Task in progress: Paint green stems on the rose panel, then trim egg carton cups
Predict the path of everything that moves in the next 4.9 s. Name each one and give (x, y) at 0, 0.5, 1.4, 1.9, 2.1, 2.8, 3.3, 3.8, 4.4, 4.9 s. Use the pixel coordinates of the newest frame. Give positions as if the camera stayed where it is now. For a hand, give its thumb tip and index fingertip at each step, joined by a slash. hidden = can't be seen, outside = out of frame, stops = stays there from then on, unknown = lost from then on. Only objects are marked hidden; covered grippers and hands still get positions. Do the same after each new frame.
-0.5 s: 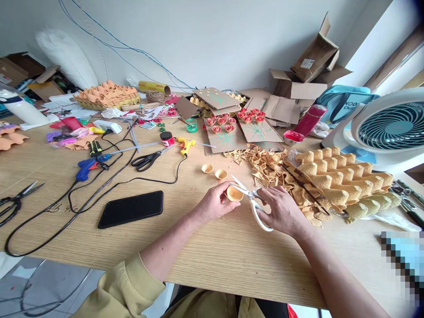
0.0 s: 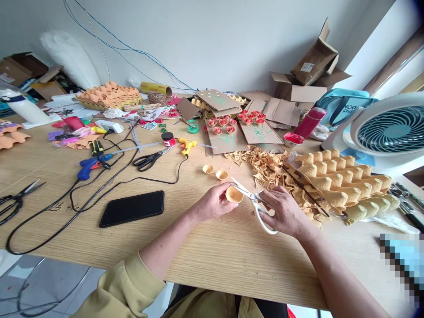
white-handled scissors: (256, 201) (258, 202) (265, 192) (264, 193) (264, 193) (261, 196) (258, 198) stops
small orange egg carton cup: (234, 194) (232, 196) (231, 187) (230, 187) (231, 188) (230, 186) stops
left hand: (240, 205)/(242, 194) (234, 206)/(237, 198) (238, 198)/(240, 182) (240, 197)/(235, 184) (239, 198)/(237, 183) (237, 195)/(235, 181) (240, 198)/(236, 182) (239, 198)/(235, 179) (239, 197)/(231, 180) (239, 194)/(231, 180)
right hand: (254, 210)/(265, 211) (256, 211)/(267, 214) (258, 197)/(265, 206) (257, 197)/(262, 207) (257, 197)/(262, 207) (254, 200)/(260, 209) (252, 204)/(259, 211) (254, 208)/(257, 211) (253, 203)/(260, 207) (253, 203)/(257, 207)

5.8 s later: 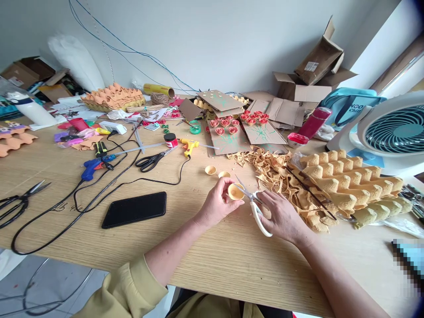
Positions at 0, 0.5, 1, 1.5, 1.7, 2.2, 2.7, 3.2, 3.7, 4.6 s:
white-handled scissors: (255, 202) (257, 203) (259, 203) (260, 201) (260, 202) (261, 202) (264, 198) (260, 201) (261, 204) (265, 197)
left hand: (244, 202)/(235, 186) (245, 203)/(236, 187) (244, 202)/(235, 184) (243, 202)/(237, 186) (245, 206)/(239, 190) (243, 202)/(239, 186) (240, 197)/(238, 184) (241, 200)/(240, 187) (234, 201)/(241, 186) (232, 193)/(240, 182)
right hand: (254, 210)/(256, 206) (255, 211)/(262, 212) (256, 210)/(268, 214) (258, 208)/(268, 211) (258, 210)/(265, 208) (259, 210)/(270, 212) (262, 206)/(270, 209) (260, 210)/(265, 209) (259, 212)/(270, 215) (261, 204)/(272, 211)

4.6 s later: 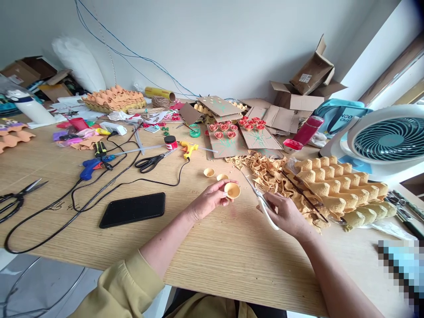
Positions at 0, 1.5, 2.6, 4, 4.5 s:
white-handled scissors: (261, 199) (258, 203) (254, 206) stops
left hand: (229, 194)/(237, 184) (234, 193)/(234, 179) (236, 198)/(230, 184) (235, 195)/(230, 181) (239, 200)/(235, 185)
right hand: (257, 205)/(267, 212) (254, 209)/(255, 214) (250, 210)/(254, 216) (251, 211)/(257, 215) (251, 212)/(257, 213)

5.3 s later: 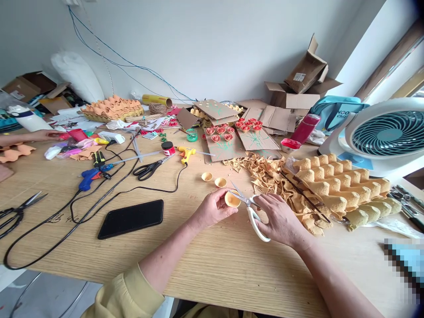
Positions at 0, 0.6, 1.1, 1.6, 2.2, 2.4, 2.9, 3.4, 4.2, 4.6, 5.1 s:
white-handled scissors: (252, 207) (251, 207) (255, 200) (255, 202) (252, 208) (251, 211) (259, 203) (257, 203) (246, 208) stops
small orange egg carton cup: (232, 199) (231, 197) (230, 196) (227, 194) (203, 187) (206, 190) (206, 189) (206, 190) (208, 193) (217, 198) (220, 201)
left hand: (239, 210)/(238, 195) (239, 209)/(236, 192) (240, 208)/(234, 190) (239, 205)/(229, 188) (206, 194)/(205, 181) (209, 197)/(208, 185) (204, 199)/(206, 181) (208, 201)/(208, 181) (211, 201)/(210, 189) (225, 209)/(220, 192) (226, 211)/(222, 195)
right hand: (250, 216)/(252, 207) (250, 215)/(255, 212) (254, 207)/(263, 213) (252, 209)/(260, 215) (251, 213)/(262, 218) (251, 215)/(262, 218) (257, 209)/(268, 213) (255, 208)/(263, 211) (246, 215)/(252, 216) (244, 217)/(247, 214) (246, 218)/(250, 217)

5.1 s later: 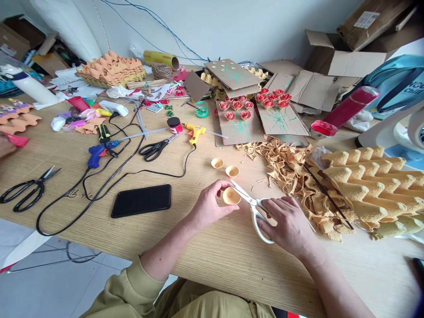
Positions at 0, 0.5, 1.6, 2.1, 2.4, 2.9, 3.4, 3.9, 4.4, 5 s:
white-handled scissors: (256, 208) (256, 209) (257, 208) (260, 209) (263, 202) (262, 204) (268, 214) (305, 192) (275, 196) (273, 206)
small orange egg carton cup: (231, 196) (231, 197) (233, 198) (234, 200) (228, 190) (211, 176) stops
left hand: (237, 207)/(233, 189) (237, 208)/(234, 191) (239, 210)/(238, 191) (238, 212)/(238, 194) (231, 201)/(231, 184) (213, 183)/(212, 171) (237, 189)/(245, 183) (256, 198)/(259, 199) (223, 200)/(223, 199) (148, 213)/(143, 193)
right hand: (257, 216)/(262, 215) (257, 216)/(261, 214) (257, 217)/(263, 215) (260, 216)/(268, 220) (263, 209)/(271, 214) (261, 211)/(271, 218) (263, 220)/(264, 227) (305, 195)/(288, 198) (271, 205)/(277, 210) (273, 215)/(282, 215)

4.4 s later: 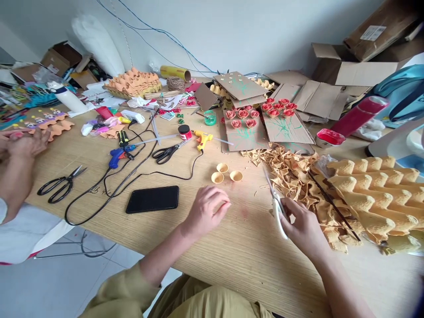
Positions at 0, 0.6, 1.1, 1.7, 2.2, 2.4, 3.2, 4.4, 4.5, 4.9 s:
white-handled scissors: (276, 201) (276, 212) stops
black smartphone: (153, 199) (158, 200) (194, 225) (204, 219) (204, 215) (198, 214) (161, 199) (155, 203) (152, 201) (152, 201)
left hand: (226, 202)/(226, 201) (157, 211)/(154, 192) (179, 231)/(191, 207) (187, 218)/(182, 188) (179, 197)/(198, 191) (173, 196)/(192, 193) (139, 195)/(147, 193) (192, 221)/(194, 205) (196, 215)/(198, 202) (186, 208)/(188, 199)
right hand: (272, 210)/(279, 216) (275, 221)/(284, 221) (217, 224)/(213, 204) (222, 206)/(211, 202) (226, 207)/(216, 198) (224, 208)/(214, 200) (220, 212)/(214, 205) (229, 218)/(224, 212) (239, 219)/(233, 213) (276, 222)/(272, 212)

